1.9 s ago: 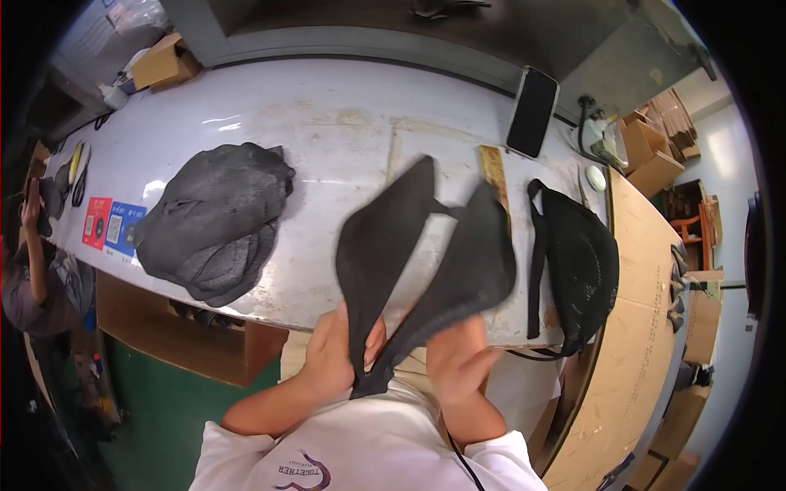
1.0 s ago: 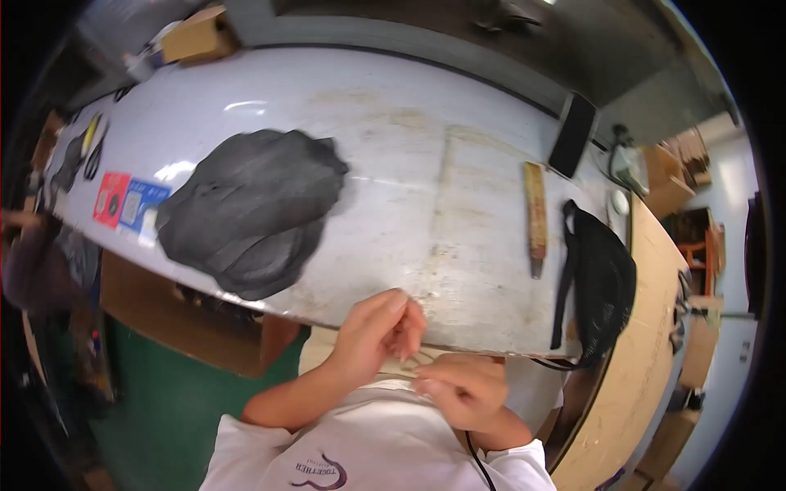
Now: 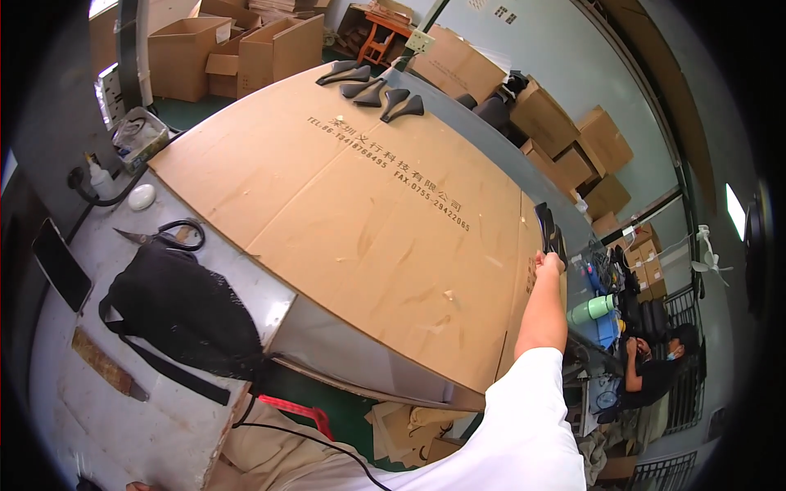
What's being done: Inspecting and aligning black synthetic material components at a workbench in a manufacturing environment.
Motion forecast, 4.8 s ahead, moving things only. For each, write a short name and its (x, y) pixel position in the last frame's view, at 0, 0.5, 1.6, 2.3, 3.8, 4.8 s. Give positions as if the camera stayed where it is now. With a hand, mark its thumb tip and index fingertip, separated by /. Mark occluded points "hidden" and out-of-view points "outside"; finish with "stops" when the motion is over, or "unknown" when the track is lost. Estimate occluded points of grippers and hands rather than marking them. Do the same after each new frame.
black split saddle pad: (549, 231) (551, 224) (349, 163) outside outside outside
left hand: (129, 490)/(142, 487) (126, 487)/(138, 483) (139, 488)/(151, 488) outside unknown
right hand: (547, 254)/(546, 254) (560, 236)/(552, 245) (420, 242)/(414, 246) outside/(69, 403) unknown

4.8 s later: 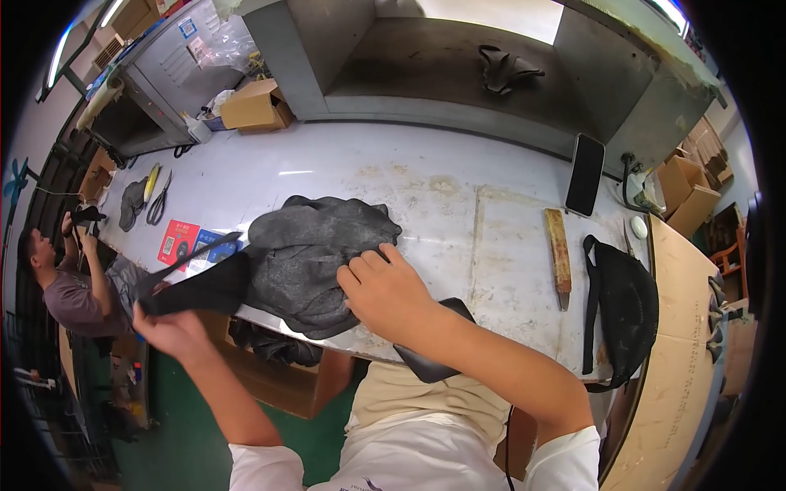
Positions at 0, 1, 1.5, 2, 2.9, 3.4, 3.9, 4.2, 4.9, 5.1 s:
black fabric saddle cover: (196, 282) (484, 453) (519, 442) (455, 370) (443, 360) (450, 355) (461, 383) (428, 441) (456, 356) (488, 372)
black split saddle pad: (442, 341) (442, 341) (442, 341) (442, 341) (442, 341) (469, 348) (498, 356) (523, 361) (533, 375) (537, 392)
left hand: (137, 303)/(144, 284) (443, 468)/(461, 451) (463, 438)/(480, 388) (433, 383)/(431, 328) (423, 369)/(421, 304) (406, 355)/(392, 302) (423, 329)/(436, 321) (417, 431)/(420, 428) (420, 335)/(416, 330) (433, 372)/(429, 363)
right hand: (363, 293)/(353, 279) (537, 467)/(554, 451) (588, 456)/(609, 409) (543, 390)/(552, 378) (524, 377)/(530, 383) (529, 371)/(537, 369) (586, 343)/(558, 334) (582, 354)/(522, 330) (582, 367)/(578, 362) (598, 383)/(582, 378)

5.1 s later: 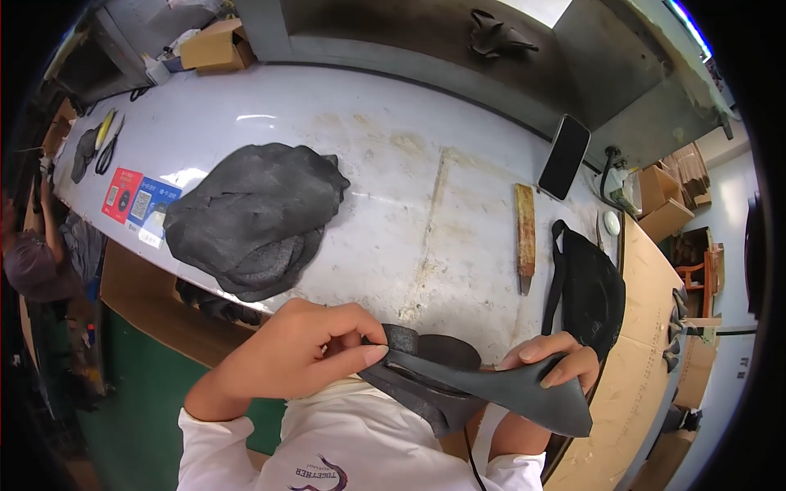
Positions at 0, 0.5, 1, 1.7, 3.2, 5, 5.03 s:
black fabric saddle cover: (436, 356) (483, 431) (498, 427) (495, 455) (517, 410) (453, 429) (455, 430)
black split saddle pad: (491, 387) (544, 380) (539, 328) (546, 404) (524, 350) (450, 380) (452, 382)
left hand: (373, 354)/(369, 342) (422, 375)/(425, 373) (420, 377)/(420, 375) (431, 409)/(432, 401) (416, 410)/(446, 380) (428, 382)/(450, 316) (426, 383)/(449, 317)
right hand: (565, 391)/(545, 380) (440, 378)/(474, 363) (445, 381)/(423, 376) (450, 421)/(474, 412) (460, 388)/(493, 372) (468, 400)/(479, 378) (466, 398)/(479, 378)

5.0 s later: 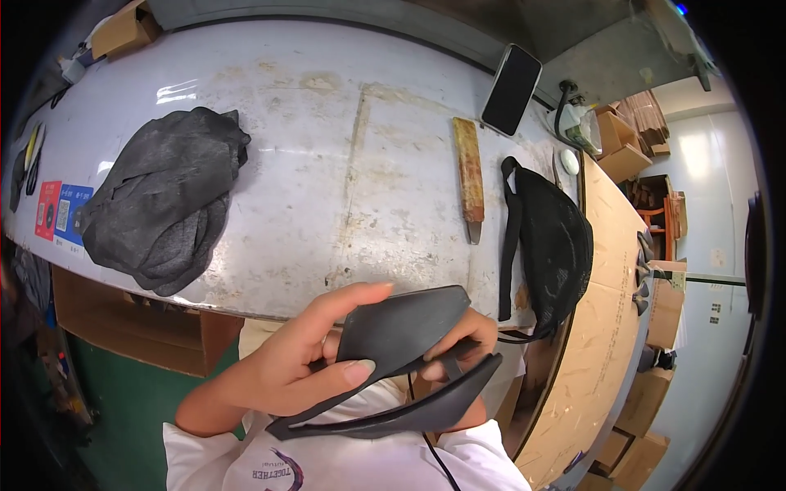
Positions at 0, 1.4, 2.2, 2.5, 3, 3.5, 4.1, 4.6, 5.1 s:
black fabric saddle cover: (405, 420) (348, 436) (416, 408) (387, 307) (380, 301) (420, 303) (402, 369) (399, 387) (396, 403)
black split saddle pad: (393, 362) (357, 398) (411, 375) (381, 328) (370, 334) (398, 320) (383, 383) (374, 407) (369, 418)
left hand: (360, 369)/(376, 285) (369, 399)/(381, 362) (380, 389)/(397, 324) (353, 351)/(300, 245) (391, 388)/(305, 259) (213, 370)/(227, 344) (344, 385)/(370, 314) (377, 408)/(420, 359) (367, 410)/(406, 378)
right hand: (414, 378)/(427, 352) (361, 404)/(400, 397) (392, 404)/(464, 303) (424, 337)/(442, 301) (413, 360)/(407, 349) (484, 308)/(452, 321) (406, 355)/(403, 342) (434, 377)/(406, 379) (433, 371)/(414, 387)

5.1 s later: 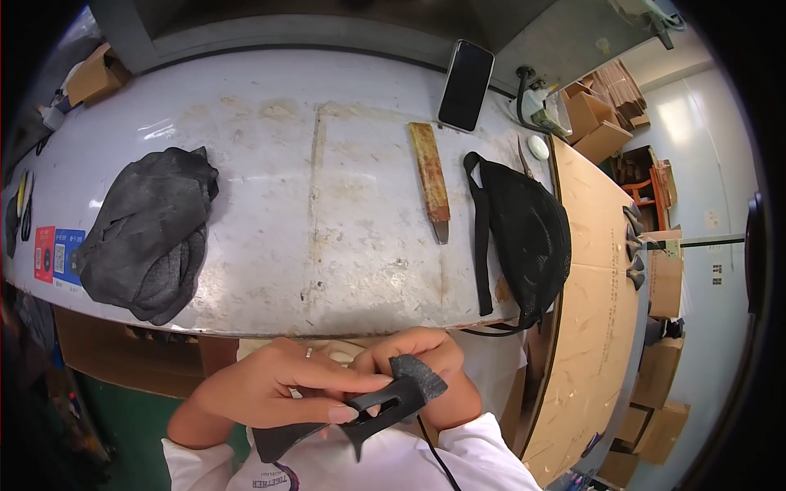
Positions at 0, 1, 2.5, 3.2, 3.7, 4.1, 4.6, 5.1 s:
black fabric saddle cover: (375, 405) (394, 400) (405, 378) (397, 362) (394, 365) (388, 365) (394, 328) (393, 324)
black split saddle pad: (350, 421) (375, 419) (394, 390) (388, 374) (386, 377) (380, 376) (383, 340) (383, 337)
left hand: (348, 414)/(381, 381) (360, 416)/(390, 381) (347, 413)/(369, 364) (342, 383)/(353, 336) (341, 386)/(351, 341) (345, 397)/(361, 349) (345, 384)/(344, 320) (342, 373)/(332, 306)
right hand: (408, 372)/(392, 389) (380, 384)/(388, 378) (404, 407)/(398, 364) (362, 401)/(324, 363) (356, 403)/(326, 369) (419, 350)/(326, 378) (360, 414)/(326, 325) (351, 413)/(337, 317)

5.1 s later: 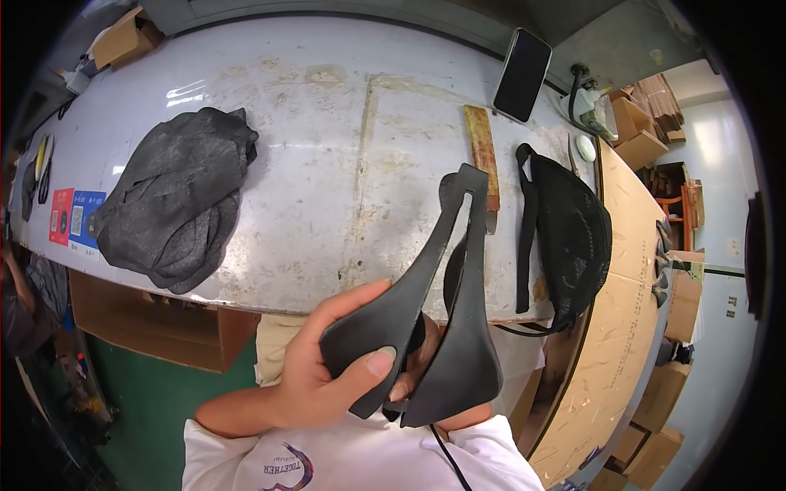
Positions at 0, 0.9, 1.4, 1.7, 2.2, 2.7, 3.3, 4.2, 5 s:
black fabric saddle cover: (436, 313) (389, 234) (405, 230) (372, 218) (371, 214) (375, 217) (317, 277) (275, 276) (316, 268)
black split saddle pad: (424, 325) (383, 259) (390, 257) (366, 238) (362, 234) (354, 235) (280, 322) (232, 316) (262, 339)
left hand: (379, 362)/(374, 289) (356, 309)/(292, 226) (371, 350)/(297, 265) (349, 273)/(303, 200) (350, 273)/(315, 205) (362, 289)/(294, 196) (321, 285)/(350, 247) (286, 290)/(279, 226) (359, 393)/(368, 279)
right hand: (380, 403)/(372, 299) (401, 352)/(402, 396) (395, 358)/(384, 396) (430, 406)/(395, 382) (383, 392)/(399, 308) (402, 334)/(413, 313) (427, 330)/(390, 289) (330, 400)/(328, 399) (379, 318)/(391, 322)

